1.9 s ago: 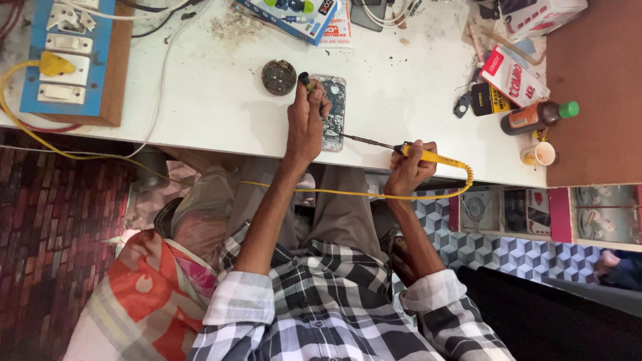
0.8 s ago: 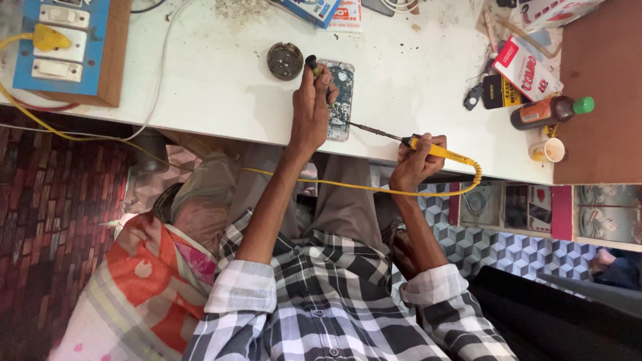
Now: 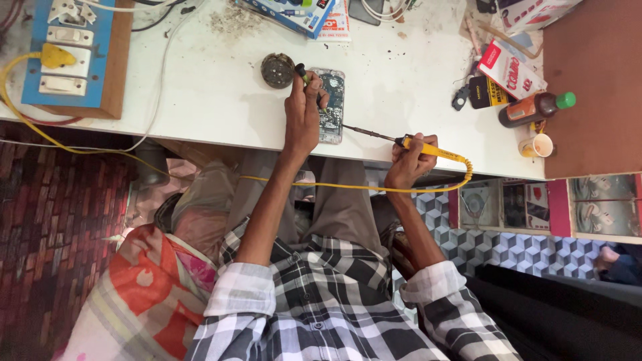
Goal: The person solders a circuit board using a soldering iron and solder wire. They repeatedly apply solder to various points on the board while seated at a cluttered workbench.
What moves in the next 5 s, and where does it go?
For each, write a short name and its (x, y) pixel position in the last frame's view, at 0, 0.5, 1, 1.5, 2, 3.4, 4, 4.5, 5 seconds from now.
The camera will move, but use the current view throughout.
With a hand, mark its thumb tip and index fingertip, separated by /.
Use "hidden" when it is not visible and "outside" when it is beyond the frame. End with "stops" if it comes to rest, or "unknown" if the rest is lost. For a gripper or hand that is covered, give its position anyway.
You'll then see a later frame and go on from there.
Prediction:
yellow soldering iron: (417, 145) (415, 144) (414, 141) (402, 126) (426, 129) (413, 131) stops
small black and green screwdriver: (305, 76) (303, 76) (303, 75) (308, 77) (310, 92) (315, 81) (308, 77) (300, 75) (308, 74)
left hand: (316, 79)/(320, 84) (313, 79)/(318, 83) (314, 79)/(319, 83) (319, 80)/(320, 83) (322, 96)/(324, 97) (321, 78)/(328, 83) (314, 77)/(324, 79) (309, 75)/(319, 79) (318, 75)/(325, 80)
right hand: (421, 134)/(413, 146) (418, 133)/(410, 146) (418, 128)/(412, 142) (394, 109)/(398, 130) (426, 125)/(425, 124) (414, 118)/(406, 132) (416, 119)/(408, 131) stops

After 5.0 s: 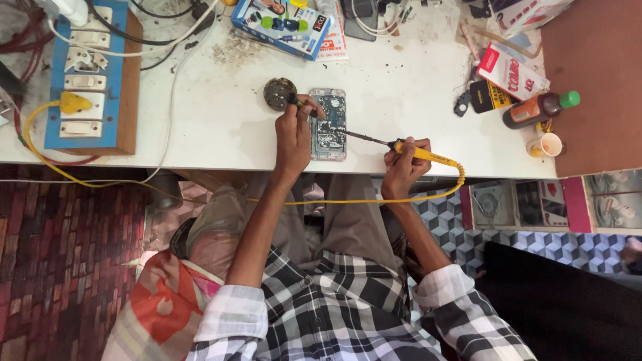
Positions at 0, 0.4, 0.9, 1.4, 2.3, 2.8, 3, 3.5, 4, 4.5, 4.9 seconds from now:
yellow soldering iron: (409, 150) (418, 149) (415, 149) (413, 148) (420, 151) (418, 149) (417, 152) (417, 150) (416, 151) (419, 149) (434, 148)
right hand: (412, 138)/(408, 149) (420, 135)/(415, 149) (416, 136)/(411, 148) (414, 137)/(410, 149) (422, 138)/(418, 152) (419, 137)/(415, 150) (417, 138)/(415, 150) (418, 138)/(416, 151) (417, 139)/(414, 153) (420, 135)/(413, 149) (444, 134)/(429, 147)

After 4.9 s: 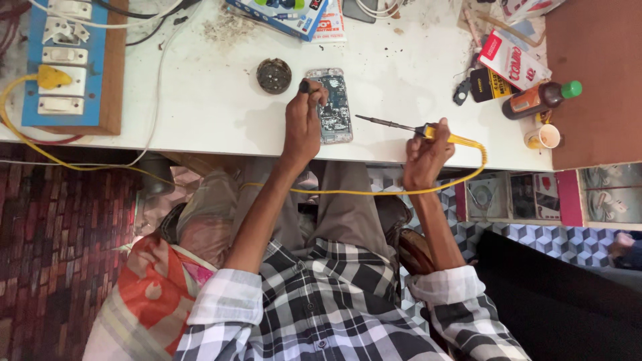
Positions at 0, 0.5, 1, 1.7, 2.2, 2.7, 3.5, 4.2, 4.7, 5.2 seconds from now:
yellow soldering iron: (436, 134) (427, 143) (425, 142) (422, 143) (425, 145) (424, 140) (423, 142) (419, 140) stops
small black and green screwdriver: (308, 90) (301, 79) (292, 75) (291, 76) (292, 76) (289, 71) stops
left hand: (316, 89)/(321, 96) (306, 81)/(315, 88) (298, 77)/(309, 85) stops
right hand: (448, 121)/(432, 134) (431, 129)/(421, 143) (430, 129)/(420, 142) (429, 131)/(417, 143) (430, 129)/(420, 142) (429, 128)/(420, 142) (428, 128)/(418, 142) (425, 127)/(414, 141) stops

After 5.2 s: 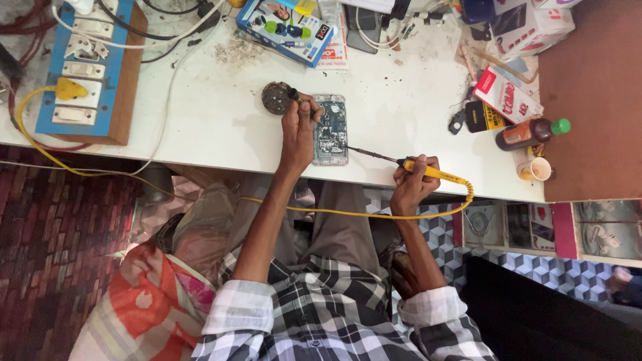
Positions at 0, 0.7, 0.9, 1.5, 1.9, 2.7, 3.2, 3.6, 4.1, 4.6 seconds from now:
yellow soldering iron: (418, 167) (415, 168) (417, 169) (417, 166) (420, 147) (396, 106) (388, 104) (399, 107) (420, 133) (427, 160)
right hand: (424, 156)/(414, 166) (421, 156)/(412, 168) (423, 157)/(415, 170) (420, 153)/(410, 163) (419, 133)/(413, 148) (369, 101)/(386, 112) (370, 99)/(383, 113) (383, 99)/(392, 116) (414, 118)/(412, 138) (430, 150)/(418, 154)

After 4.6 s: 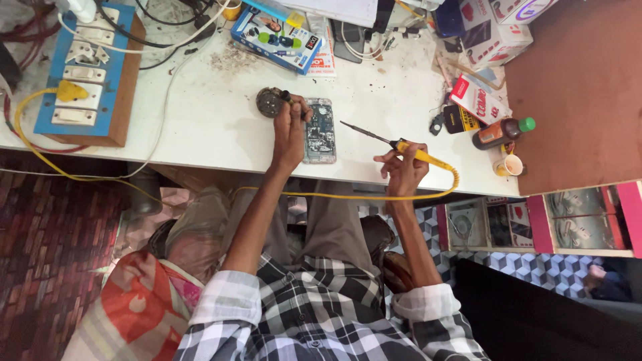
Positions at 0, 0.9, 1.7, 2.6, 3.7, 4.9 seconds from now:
yellow soldering iron: (411, 151) (408, 144) (403, 148) (403, 141) (403, 151) (393, 127)
left hand: (296, 102)/(304, 110) (309, 105)/(314, 115) (302, 105)/(311, 111) stops
right hand: (413, 142)/(403, 147) (413, 140)/(402, 141) (405, 138)/(398, 150) (403, 128)/(397, 145) (405, 139)/(398, 151) (383, 112)/(384, 129)

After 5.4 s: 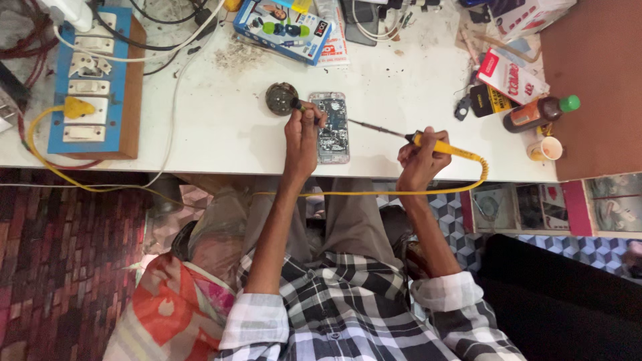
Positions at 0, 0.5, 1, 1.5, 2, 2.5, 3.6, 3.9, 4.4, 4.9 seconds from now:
yellow soldering iron: (429, 143) (416, 149) (417, 131) (421, 127) (411, 130) (413, 118) (434, 140) (425, 139) (420, 144) (421, 145)
right hand: (427, 123)/(421, 140) (416, 137)/(410, 150) (411, 117)/(408, 136) (413, 115)/(407, 133) (399, 116)/(398, 136) (399, 107)/(401, 117) (430, 134)/(422, 135) (419, 136)/(413, 134) (422, 135)/(407, 142) (424, 134)/(410, 146)

